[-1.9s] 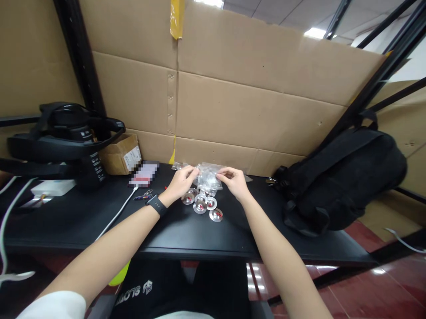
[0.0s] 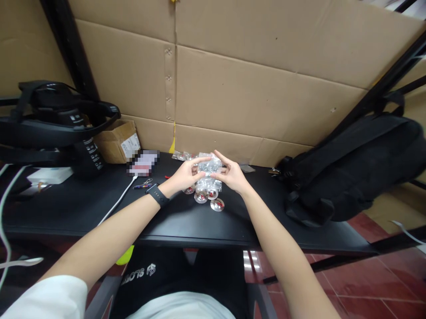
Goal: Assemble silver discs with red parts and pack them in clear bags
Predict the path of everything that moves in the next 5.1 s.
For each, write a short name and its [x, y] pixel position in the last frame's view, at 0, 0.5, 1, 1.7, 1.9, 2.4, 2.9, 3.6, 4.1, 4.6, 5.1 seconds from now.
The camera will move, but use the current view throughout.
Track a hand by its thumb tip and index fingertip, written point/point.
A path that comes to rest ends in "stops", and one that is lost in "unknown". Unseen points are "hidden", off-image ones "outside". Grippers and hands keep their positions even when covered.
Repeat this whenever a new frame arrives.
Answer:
small clear plastic bag: [210, 168] [206, 165] [203, 164] [244, 148] [255, 160] [244, 162] [241, 160] [240, 164] [245, 163] stops
small clear plastic bag: hidden hidden hidden hidden hidden hidden hidden [188, 160] [191, 159] [190, 166] [204, 168]
left hand: [208, 175]/[212, 160] [201, 169]/[202, 155] [195, 170]/[198, 167] [201, 164]/[202, 160] [201, 164]/[201, 159] [204, 171]/[204, 166] [199, 160]/[198, 155] [193, 169]/[197, 161] [192, 168]/[190, 166] [187, 160]/[187, 162] [203, 170]/[203, 155]
right hand: [211, 177]/[213, 151] [212, 171]/[214, 160] [208, 180]/[204, 174] [245, 159]/[242, 158] [258, 167]/[256, 166] [246, 171]/[242, 166] [245, 164]/[242, 162] [245, 162]/[243, 162] [221, 162]/[221, 153] [220, 162]/[219, 151] [209, 162]/[208, 166]

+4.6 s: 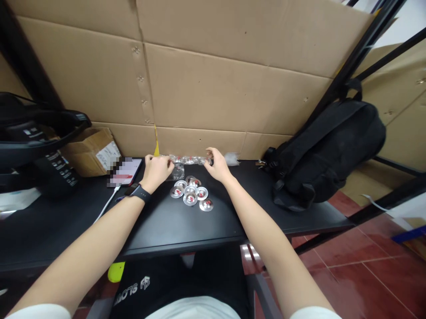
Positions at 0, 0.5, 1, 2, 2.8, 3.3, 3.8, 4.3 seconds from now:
small clear plastic bag: [176, 170] [188, 171] [190, 171] [189, 168] [180, 161] [231, 143] [229, 161] [229, 161]
left hand: [172, 164]/[173, 166] [188, 174]/[187, 158] [188, 181]/[191, 160] [187, 173]/[190, 164] [184, 169]/[182, 165] [181, 168]/[181, 161] [182, 174]/[186, 165] [184, 176]/[188, 167]
right hand: [206, 162]/[204, 152] [193, 165]/[193, 168] [196, 162]/[196, 165] [194, 171]/[192, 161] [186, 179]/[180, 172] [231, 152]/[228, 153] [231, 168]/[228, 163] [230, 167]/[228, 164]

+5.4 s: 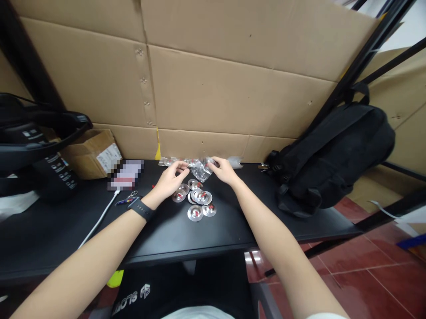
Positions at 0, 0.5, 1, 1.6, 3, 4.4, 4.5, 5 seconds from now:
small clear plastic bag: [201, 170] [193, 177] [188, 169] [189, 165] [232, 163] stops
small clear plastic bag: hidden hidden hidden hidden [190, 165] [206, 170] [207, 168] [197, 176]
left hand: [189, 170]/[189, 166] [194, 191]/[196, 178] [187, 169]/[186, 168] [185, 168]/[189, 164] [179, 170]/[182, 164] [180, 170]/[184, 167] [181, 171]/[184, 167] [195, 185]/[194, 185]
right hand: [208, 164]/[206, 165] [197, 164]/[193, 172] [192, 171]/[195, 159] [195, 168]/[197, 158] [232, 170]/[230, 164] [211, 170]/[208, 169] [210, 167]/[206, 166] [199, 163]/[196, 168]

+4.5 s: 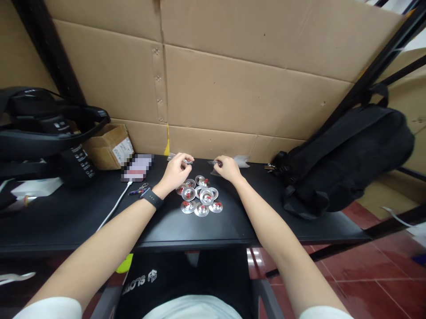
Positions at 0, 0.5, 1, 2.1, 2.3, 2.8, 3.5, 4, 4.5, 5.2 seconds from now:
small clear plastic bag: [214, 165] [206, 171] [205, 162] [197, 162] [195, 161] [218, 152] [240, 160] stops
left hand: [189, 166]/[193, 162] [202, 180]/[201, 180] [199, 169]/[198, 170] [195, 171]/[193, 151] [193, 169]/[193, 150] [195, 163]/[195, 150] [194, 165]/[195, 153] [192, 159]/[197, 155] [194, 161]/[199, 156] [196, 163]/[200, 159]
right hand: [216, 165]/[213, 164] [207, 160]/[204, 164] [207, 159]/[210, 152] [205, 164]/[205, 150] [199, 179]/[194, 163] [221, 161]/[216, 160] [237, 165]/[237, 166] [241, 163]/[239, 160] [241, 165]/[237, 157] [239, 164]/[235, 162]

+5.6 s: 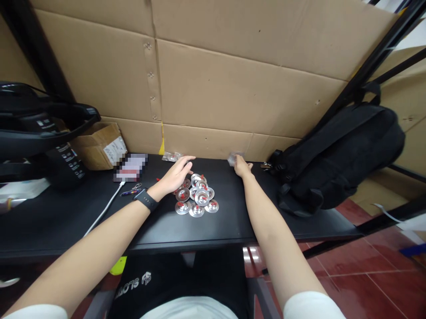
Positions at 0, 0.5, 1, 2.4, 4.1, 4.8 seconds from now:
left hand: [191, 163]/[196, 159] [191, 163]/[195, 158] [190, 163]/[193, 158] [192, 165]/[195, 162] [191, 166]/[193, 176] [192, 168]/[194, 177]

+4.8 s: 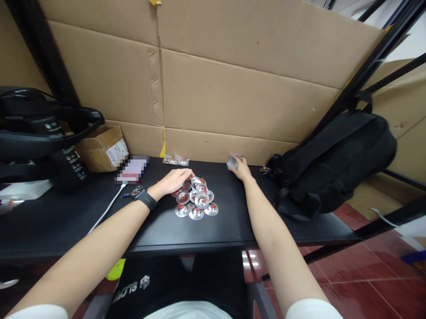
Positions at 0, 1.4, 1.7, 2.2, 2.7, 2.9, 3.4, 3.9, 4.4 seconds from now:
right hand: [231, 169]/[233, 157] [230, 168]/[229, 165] [230, 167]/[231, 163] [230, 167]/[232, 164] [230, 167]/[232, 164] [230, 167]/[232, 164] [230, 167]/[229, 164] stops

